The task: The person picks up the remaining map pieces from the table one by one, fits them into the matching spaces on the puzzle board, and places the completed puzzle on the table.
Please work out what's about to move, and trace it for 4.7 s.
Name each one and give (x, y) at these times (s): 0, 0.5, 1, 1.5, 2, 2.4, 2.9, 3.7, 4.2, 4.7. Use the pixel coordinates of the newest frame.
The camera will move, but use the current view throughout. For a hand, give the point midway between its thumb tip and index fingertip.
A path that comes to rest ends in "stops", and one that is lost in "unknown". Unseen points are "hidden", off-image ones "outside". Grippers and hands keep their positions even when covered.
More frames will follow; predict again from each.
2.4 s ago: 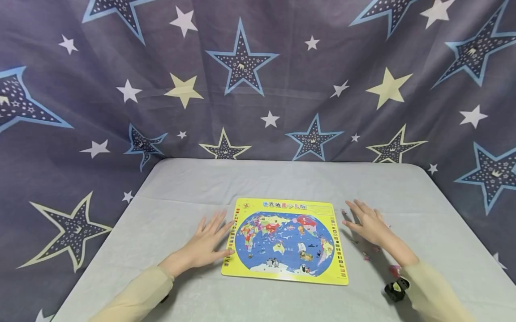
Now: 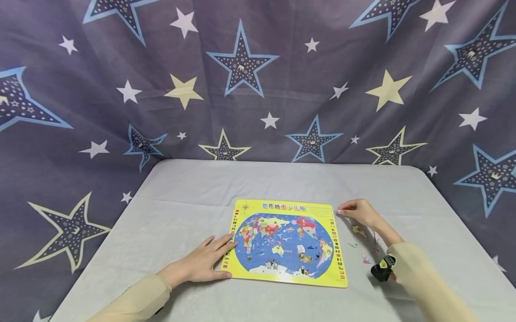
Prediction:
tiny pink map piece: (339, 212) (326, 215) (313, 215) (304, 216) (298, 218) (296, 220) stops
right hand: (333, 210) (320, 212) (308, 214) (298, 214) (293, 217) (290, 219) stops

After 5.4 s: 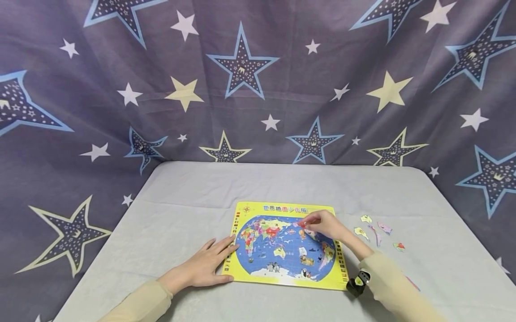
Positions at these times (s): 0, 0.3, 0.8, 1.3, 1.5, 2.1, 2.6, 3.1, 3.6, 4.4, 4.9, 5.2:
large red map piece: (412, 284) (412, 284) (412, 284) (412, 284) (412, 284) (412, 284) (412, 284) (412, 284) (412, 284) (404, 281) stops
right hand: (299, 224) (306, 223) (321, 222) (333, 222) (340, 223) (359, 228) (371, 239) (380, 250) (386, 261) (388, 274) stops

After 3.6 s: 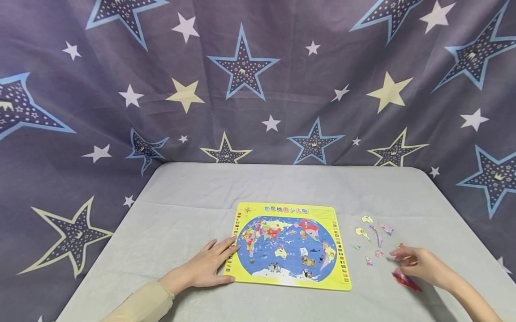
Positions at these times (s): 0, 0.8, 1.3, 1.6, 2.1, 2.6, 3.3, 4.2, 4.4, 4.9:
large red map piece: (406, 281) (405, 280) (403, 279) (403, 278) (403, 280) (403, 280) (375, 261) (341, 237) (337, 235) (328, 229)
right hand: (387, 262) (390, 274) (391, 276) (391, 277) (393, 278) (392, 275) (364, 257) (331, 232) (327, 230) (319, 225)

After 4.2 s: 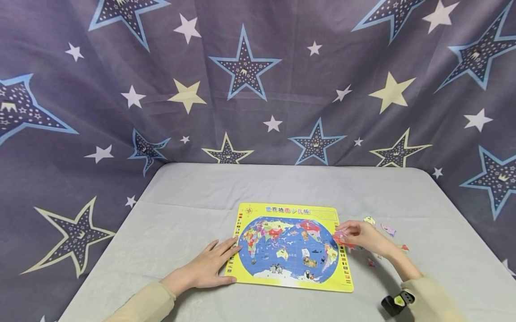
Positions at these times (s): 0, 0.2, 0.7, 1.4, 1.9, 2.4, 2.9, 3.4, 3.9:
large red map piece: (343, 239) (339, 236) (330, 230) (319, 227) (312, 225) (311, 225) stops
right hand: (333, 233) (329, 231) (321, 226) (313, 221) (307, 221) (304, 221) stops

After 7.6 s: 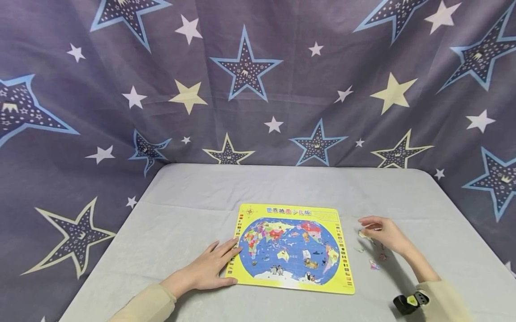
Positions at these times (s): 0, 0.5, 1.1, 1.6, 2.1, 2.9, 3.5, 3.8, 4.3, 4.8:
right hand: (354, 225) (371, 224) (380, 229) (384, 230) (383, 230) (383, 231) (383, 231) (383, 231) stops

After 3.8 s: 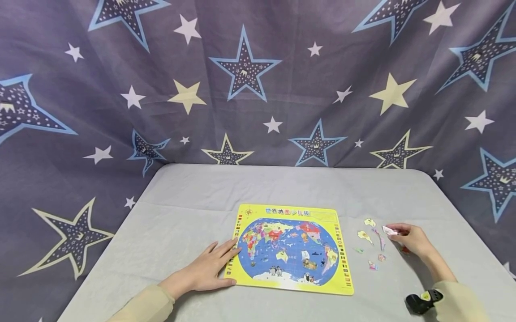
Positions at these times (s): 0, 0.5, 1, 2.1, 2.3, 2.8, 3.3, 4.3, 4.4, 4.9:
medium pink-purple map piece: (390, 231) (391, 231) (389, 229) (368, 224) (360, 223) (347, 224) (334, 225) (318, 231) stops
right hand: (382, 231) (382, 231) (381, 227) (360, 222) (354, 222) (341, 223) (327, 224) (314, 231) stops

